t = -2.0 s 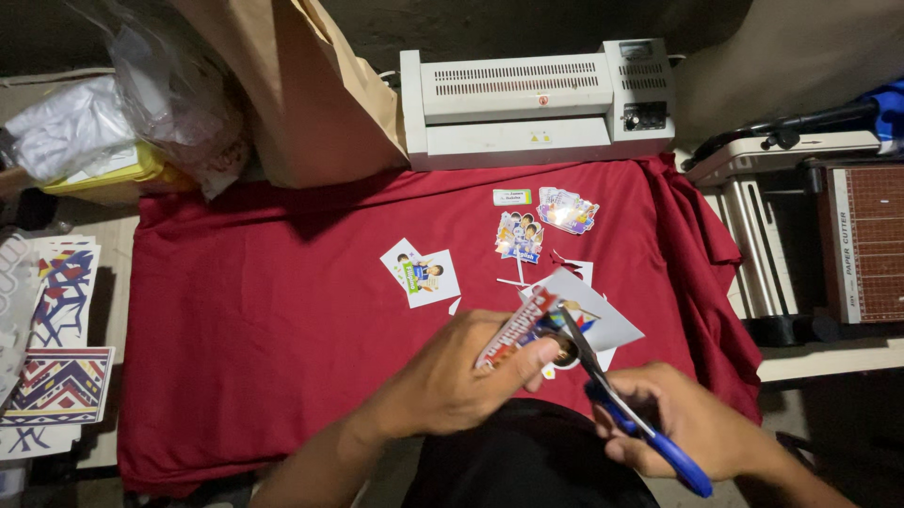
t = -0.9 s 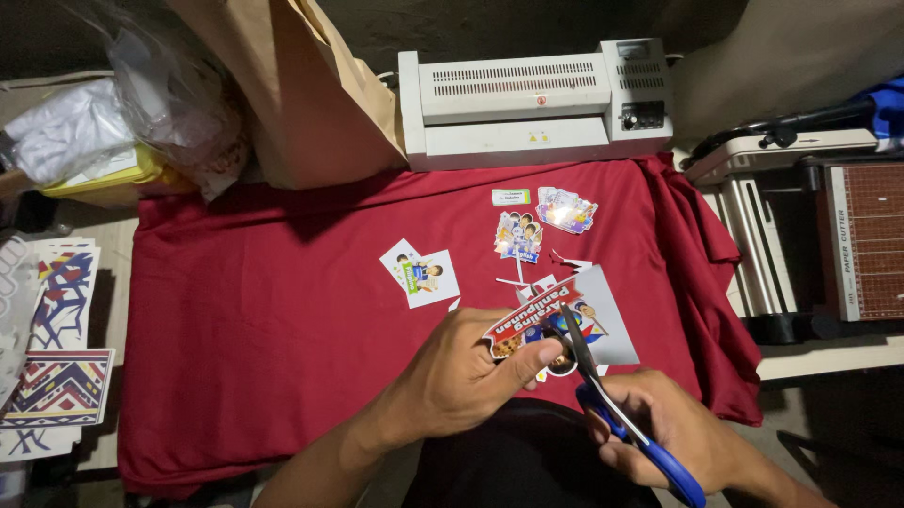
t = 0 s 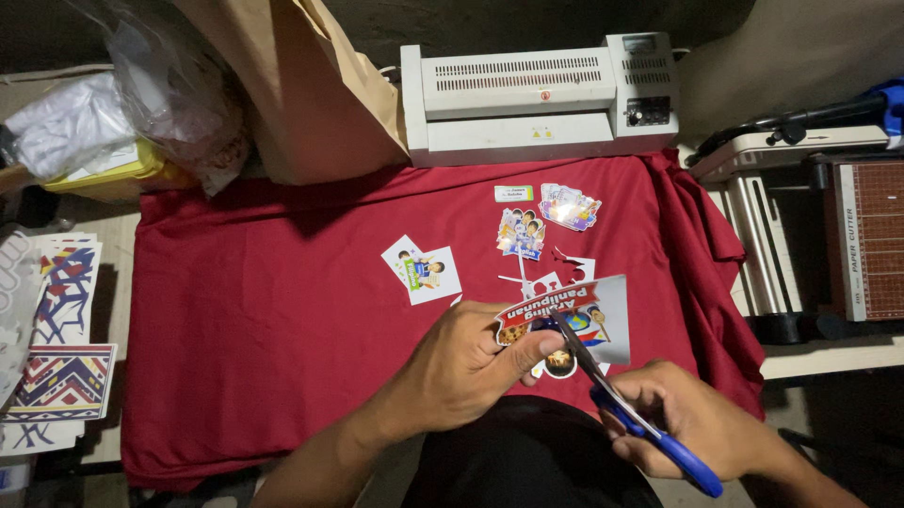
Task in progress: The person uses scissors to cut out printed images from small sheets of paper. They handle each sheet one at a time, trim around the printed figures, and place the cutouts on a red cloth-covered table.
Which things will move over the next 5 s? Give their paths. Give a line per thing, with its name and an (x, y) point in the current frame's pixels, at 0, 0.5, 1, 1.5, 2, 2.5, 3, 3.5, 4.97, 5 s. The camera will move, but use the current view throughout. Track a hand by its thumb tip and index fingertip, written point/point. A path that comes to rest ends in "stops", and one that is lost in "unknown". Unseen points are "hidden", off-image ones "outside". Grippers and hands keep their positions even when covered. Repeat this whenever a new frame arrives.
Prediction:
blue-handled scissors: (610, 392) (602, 390) (603, 383) (597, 386) (600, 392) (592, 392) (580, 393) (598, 392) (614, 388) (615, 388)
Araling Panlipunan picture with red banner: (559, 325) (562, 323) (569, 332) (571, 346) (581, 353) (595, 349) (595, 345) (597, 350) (579, 361) (579, 362)
left hand: (556, 339)/(539, 369) (565, 344)/(569, 356) (547, 343)/(550, 339) (553, 341)/(556, 341) (558, 345)/(573, 345) (564, 349)/(567, 364) (569, 350)/(566, 368) (564, 353)/(558, 374) (551, 335)/(547, 353) (551, 335)/(546, 352)
right hand: (617, 456)/(629, 441) (604, 456)/(607, 436) (599, 451)/(604, 433) (586, 447)/(590, 429) (586, 445)/(591, 429) (575, 437)/(564, 390) (558, 432)/(557, 401) (584, 429)/(583, 407) (601, 435)/(601, 427) (603, 436)/(603, 428)

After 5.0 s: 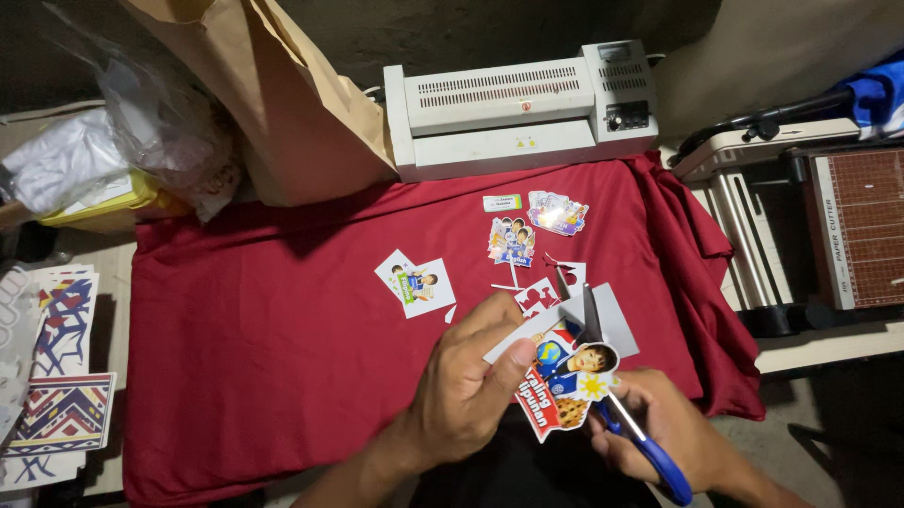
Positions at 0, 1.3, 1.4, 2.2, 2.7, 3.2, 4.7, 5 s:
Araling Panlipunan picture with red banner: (559, 370) (543, 382) (542, 382) (562, 390) (581, 388) (548, 396) (512, 340) (502, 345)
left hand: (529, 345)/(529, 362) (526, 348)/(515, 360) (526, 348)/(514, 361) (540, 359)/(534, 377) (554, 358)/(552, 371) (539, 363)/(535, 370) (513, 340)/(521, 339) (506, 344)/(504, 355)
right hand: (598, 443)/(598, 436) (634, 452)/(632, 444) (639, 452)/(642, 443) (606, 450)/(598, 431) (586, 445)/(572, 394) (625, 452)/(620, 443) (587, 451)/(594, 433) (602, 451)/(612, 438)

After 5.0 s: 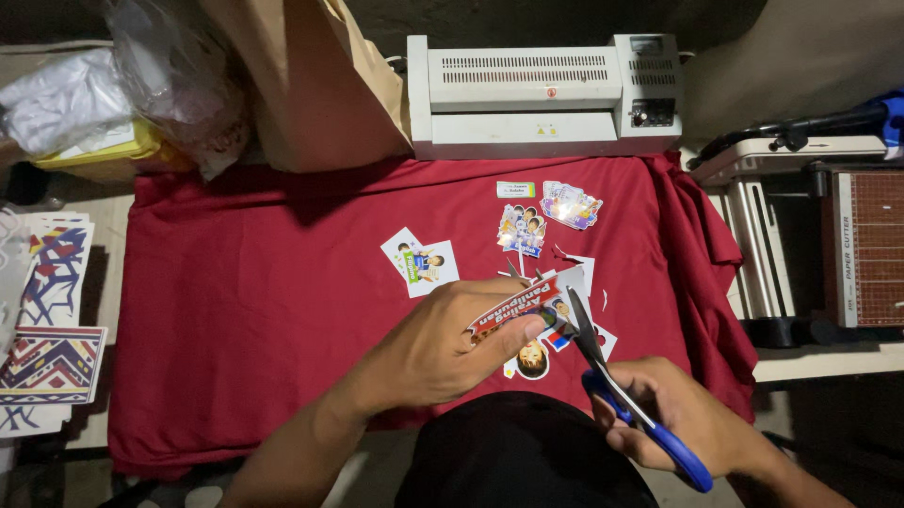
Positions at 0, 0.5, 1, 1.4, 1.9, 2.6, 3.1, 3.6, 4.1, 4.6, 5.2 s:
Araling Panlipunan picture with red banner: (531, 325) (529, 327) (531, 326) (548, 338) (563, 344) (562, 349) (547, 354) (542, 355) (552, 359) (552, 355) (566, 357)
left hand: (538, 324)/(530, 335) (539, 329)/(530, 343) (542, 326)/(540, 340) (555, 336)/(552, 347) (568, 341)/(562, 347) (566, 346)/(552, 359) (563, 353)/(529, 368) (553, 352)/(527, 374) (570, 357)/(536, 380) (568, 355)/(553, 363) (560, 331)/(542, 341)
right hand: (612, 440)/(622, 428) (617, 444)/(627, 431) (608, 441)/(628, 434) (597, 448)/(600, 426) (587, 444)/(589, 424) (598, 444)/(605, 432) (619, 446)/(632, 435) (629, 448)/(639, 434) (602, 444)/(607, 431) (618, 439)/(627, 428) (602, 443)/(604, 424)

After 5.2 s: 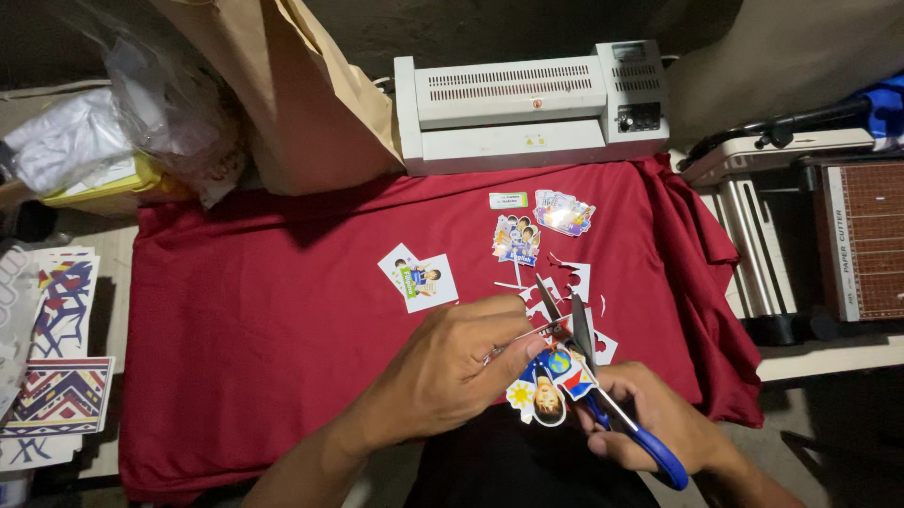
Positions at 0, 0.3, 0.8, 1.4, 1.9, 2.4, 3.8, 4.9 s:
blue-handled scissors: (593, 385) (590, 386) (583, 389) (599, 393) (614, 396) (610, 393) (594, 388) (571, 298)
Araling Panlipunan picture with red banner: (547, 367) (558, 364) (589, 367) (566, 372) (540, 383) (547, 384) (576, 370) (520, 328)
left hand: (539, 341)/(525, 352) (542, 343)/(526, 362) (570, 362)/(565, 373) (546, 347)/(520, 364) (539, 351)/(515, 365) (537, 350)/(506, 368) (553, 349)/(526, 371) (510, 344)/(519, 347)
right hand: (595, 451)/(597, 431) (586, 447)/(578, 422) (561, 437)/(556, 405) (589, 443)/(588, 429) (621, 456)/(616, 444) (610, 450)/(613, 439) (569, 433)/(564, 415) (538, 328)/(542, 326)

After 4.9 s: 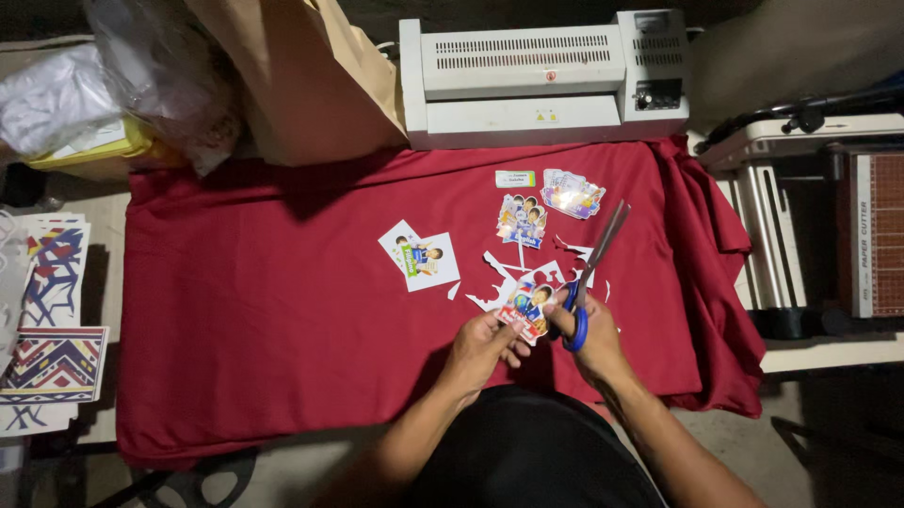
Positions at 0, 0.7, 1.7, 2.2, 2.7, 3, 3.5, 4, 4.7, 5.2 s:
blue-handled scissors: (583, 278) (584, 243) (568, 310) (555, 314) (588, 240) (574, 284) (547, 371) (552, 371) (548, 367) (548, 364)
Araling Panlipunan picture with red banner: (528, 309) (519, 215) stops
Filipino picture sheet with green banner: (429, 261) (429, 261) (430, 263) (451, 264) (483, 322) (439, 303) (439, 308) (449, 306) stops
left hand: (517, 323)/(525, 326) (518, 297)/(510, 263) (434, 279)/(417, 240) (445, 270)/(442, 266) (493, 331)/(498, 334) (476, 315)/(485, 308) (489, 317)/(491, 291) (494, 317)/(500, 296) (494, 318)/(504, 300) (495, 321)/(503, 307)
right hand: (547, 308)/(550, 305) (562, 260)/(570, 262) (554, 336)/(562, 331) (531, 340)/(535, 330) (544, 287)/(550, 276) (536, 339)/(540, 325) (526, 432)/(535, 405) (531, 428)/(542, 406) (535, 421)/(544, 417) (528, 417)/(541, 416)

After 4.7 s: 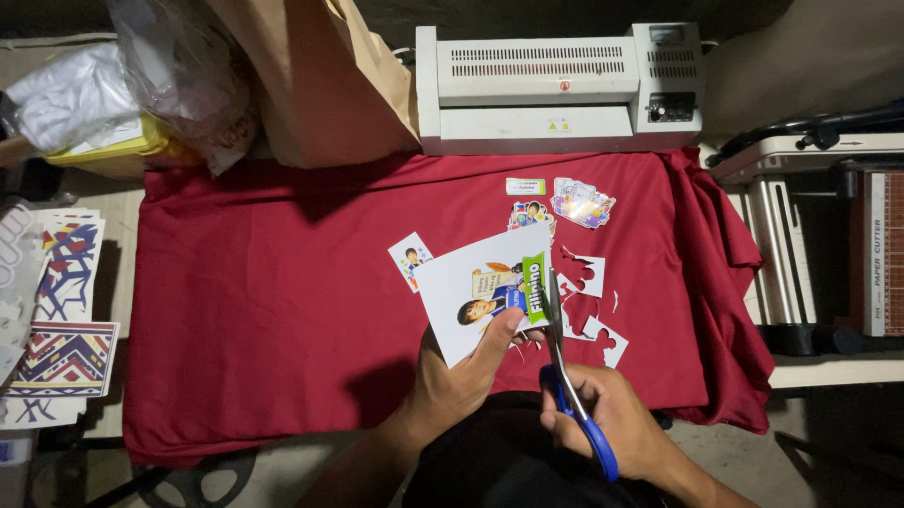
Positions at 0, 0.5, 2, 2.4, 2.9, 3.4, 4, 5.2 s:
blue-handled scissors: (561, 368) (560, 366) (569, 356) (566, 353) (570, 359) (564, 351) (582, 358) (585, 364)
Filipino picture sheet with green banner: (484, 292) (484, 292) (508, 311) (508, 311) (486, 296) (451, 241) (531, 295) (525, 273)
left hand: (513, 316)/(523, 299) (514, 318)/(522, 306) (532, 342)/(533, 322) (533, 342)/(533, 323) (514, 331)/(512, 307) (443, 280)/(437, 257) (505, 318)/(509, 316) (511, 298)/(511, 303)
right hand: (547, 422)/(556, 418) (540, 417)/(552, 417) (550, 408)/(558, 406) (540, 400)/(554, 405) (564, 425)/(543, 408) (542, 401)/(549, 368) (583, 372)/(597, 334) (575, 427)/(582, 402)

